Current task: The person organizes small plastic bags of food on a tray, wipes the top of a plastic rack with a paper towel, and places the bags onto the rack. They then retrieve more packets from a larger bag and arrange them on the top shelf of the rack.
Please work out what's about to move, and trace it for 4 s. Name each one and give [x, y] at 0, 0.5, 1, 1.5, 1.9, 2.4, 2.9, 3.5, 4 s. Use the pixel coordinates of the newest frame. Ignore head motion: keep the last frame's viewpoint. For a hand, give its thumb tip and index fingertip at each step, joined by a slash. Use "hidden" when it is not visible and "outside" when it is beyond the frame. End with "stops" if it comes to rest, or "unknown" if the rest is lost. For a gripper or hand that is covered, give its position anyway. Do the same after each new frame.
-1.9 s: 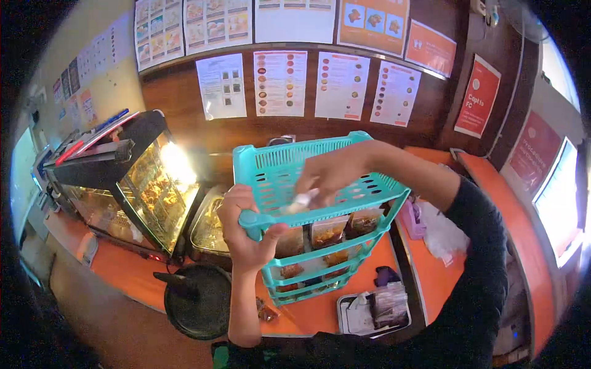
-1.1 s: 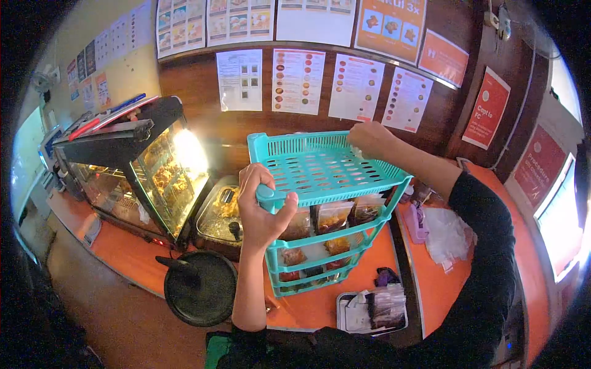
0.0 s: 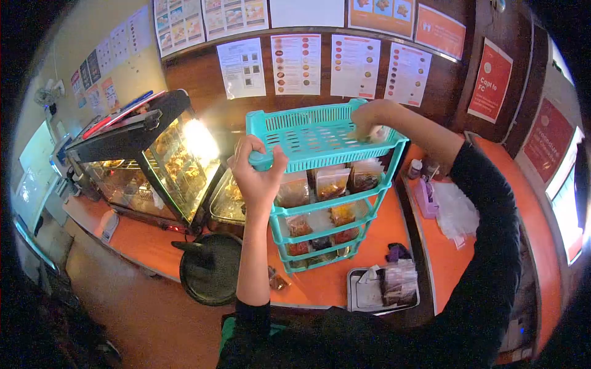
crumpled stained paper towel: [379, 134] [376, 136] [304, 146] [335, 119] [324, 90] [284, 315] [288, 320] hidden hidden
green trash bin lid: [229, 329] [229, 329] [229, 329] [229, 329] [229, 329] [253, 356] [249, 353] [241, 367] [253, 357]
left hand: [278, 149]/[262, 156] [279, 146]/[262, 152] [250, 150]/[267, 155] [246, 149]/[260, 155] [252, 223]/[239, 212] [299, 336]/[295, 327] [297, 341]/[291, 336] outside [296, 341]/[292, 335]
right hand: [369, 138]/[371, 137] [358, 131]/[362, 122] [318, 151]/[325, 151] [333, 120]/[331, 113] [326, 101]/[325, 97] [290, 315]/[285, 311] [289, 324]/[287, 318] [306, 312]/[306, 308] [359, 278]/[363, 269]

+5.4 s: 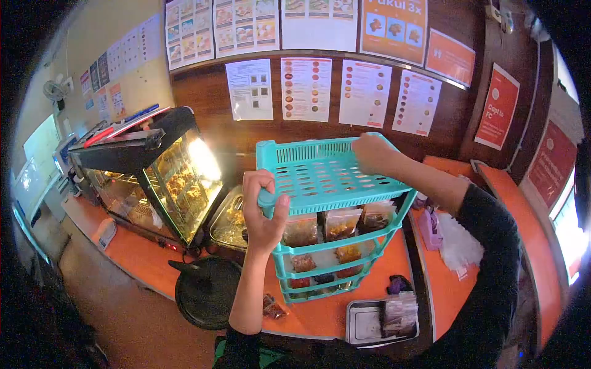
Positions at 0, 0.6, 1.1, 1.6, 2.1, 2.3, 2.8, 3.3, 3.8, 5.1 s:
crumpled white tissue: hidden hidden [373, 174] [380, 158] [353, 351] [303, 362] [273, 359] hidden hidden hidden
green trash bin lid: [222, 351] [222, 351] [222, 351] [222, 351] [222, 351] outside outside [255, 367] hidden hidden
left hand: [287, 195]/[271, 191] [272, 188]/[271, 189] [267, 188]/[270, 190] [269, 188]/[271, 187] [297, 335]/[294, 333] [296, 363]/[293, 354] outside [287, 364]/[284, 356] [330, 352]/[326, 347] [443, 290]/[441, 290]
right hand: [362, 161]/[362, 157] [358, 183]/[364, 185] [386, 181]/[374, 182] [382, 161]/[378, 155] [348, 340]/[338, 335] [304, 361]/[302, 359] [278, 364]/[271, 357] [358, 357]/[357, 357] [518, 314]/[521, 308] [519, 299]/[522, 296]

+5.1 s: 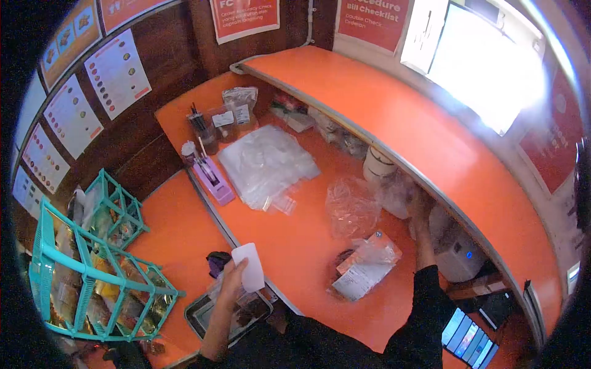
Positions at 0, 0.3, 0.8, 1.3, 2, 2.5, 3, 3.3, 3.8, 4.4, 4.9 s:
white paper napkin: [248, 267] [204, 300] [192, 339] [185, 342] [174, 339] [163, 345] stops
white paper napkin: hidden hidden hidden hidden [264, 276] [180, 331] [180, 327] [178, 327] [173, 330] [180, 326] [180, 326]
white paper napkin: hidden hidden hidden hidden hidden hidden hidden hidden hidden [164, 333] [170, 344]
left hand: [245, 260]/[248, 257] [199, 296]/[199, 292] [185, 339]/[185, 336] [180, 345]/[178, 345] [179, 346]/[170, 341] [179, 353]/[168, 349] [181, 350]/[173, 345] [179, 344]/[174, 341] [179, 336]/[178, 334] [163, 337]/[170, 335] [161, 346]/[163, 345]
right hand: [410, 190]/[414, 182] [406, 185]/[416, 177] [400, 248]/[400, 221] [392, 240]/[398, 217] [275, 293]/[285, 268] [179, 330]/[180, 324] [181, 328]/[179, 323] [180, 328]/[179, 324] [174, 331]/[170, 324] [172, 342]/[172, 336] [165, 340]/[167, 337]

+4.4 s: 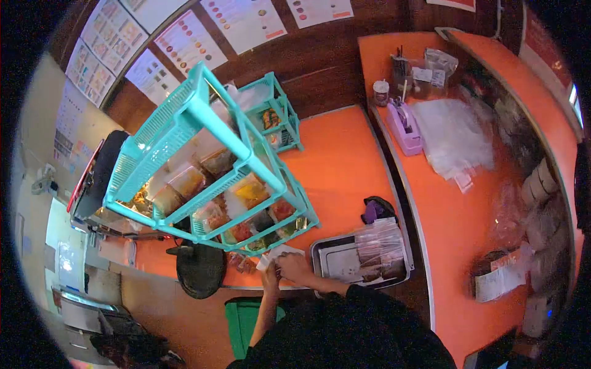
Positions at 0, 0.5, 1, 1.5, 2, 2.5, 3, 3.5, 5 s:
white paper napkin: [275, 257] [281, 271] [278, 270] [236, 270] [222, 280] [213, 280] [171, 294] [94, 284] [102, 209]
left hand: [271, 261]/[279, 261] [266, 271]/[269, 270] [270, 280]/[262, 265] [250, 271]/[250, 262] [238, 278]/[222, 272] [241, 282]/[229, 270] [187, 268]/[160, 255] [121, 244]/[121, 221] [146, 165]/[144, 156]
right hand: [280, 270]/[282, 264] [277, 267]/[280, 264] [281, 262]/[280, 253] [251, 267]/[241, 240] [238, 270]/[237, 250] [228, 270]/[229, 249] [211, 267]/[205, 252] [178, 251]/[159, 232] [260, 269]/[259, 265]

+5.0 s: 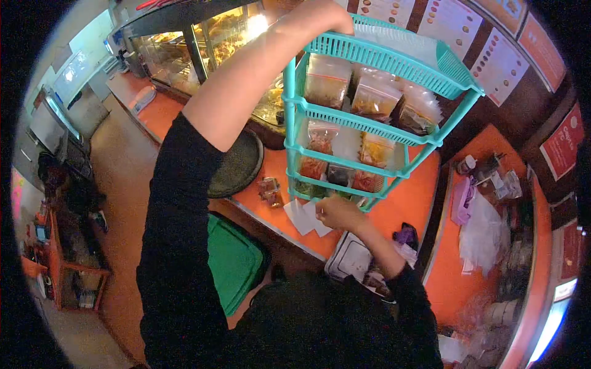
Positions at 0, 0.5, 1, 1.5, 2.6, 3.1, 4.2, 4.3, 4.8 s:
white paper napkin: [298, 216] [296, 212] [461, 96] [379, 7] outside outside [390, 2] [393, 3] outside
white paper napkin: [392, 44] [398, 41] [406, 12] stops
left hand: [342, 45]/[332, 35] [352, 30]/[343, 25] [376, 14]/[369, 19] [376, 0]/outside outside outside outside outside outside
right hand: [322, 218]/[323, 213] [300, 228]/[303, 221] [461, 82]/[462, 87] [395, 16]/[398, 16] outside [398, 1]/[406, 9] outside/[410, 5] outside outside

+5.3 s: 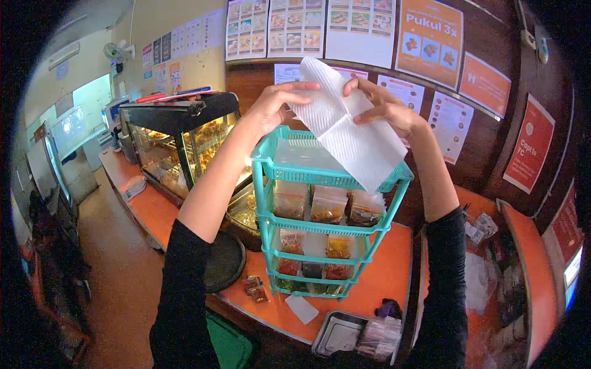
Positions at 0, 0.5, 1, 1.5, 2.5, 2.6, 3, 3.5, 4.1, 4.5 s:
white paper napkin: [347, 122] [335, 136] [335, 161] [338, 163] [331, 156] [319, 160] stops
small packets of red spice: [256, 292] [256, 292] [256, 292] [256, 292] [256, 292] [256, 292] [257, 297] [258, 301] [267, 288] [292, 294]
left hand: [307, 98]/[317, 85] [282, 124]/[294, 110] [289, 163]/[291, 149] [316, 166]/[319, 149] [314, 166]/[316, 138] [311, 158]/[310, 133] [240, 258]/[240, 255] [249, 286]/[244, 285] [270, 293]/[268, 282] [290, 295]/[294, 280]
right hand: [357, 119]/[348, 98] [381, 137]/[374, 131] [365, 155]/[362, 150] [365, 174]/[361, 160] [350, 147]/[347, 121] [326, 177]/[325, 159] [256, 298]/[252, 283] [264, 304]/[262, 296] [274, 288]/[275, 278] [298, 272]/[304, 281]

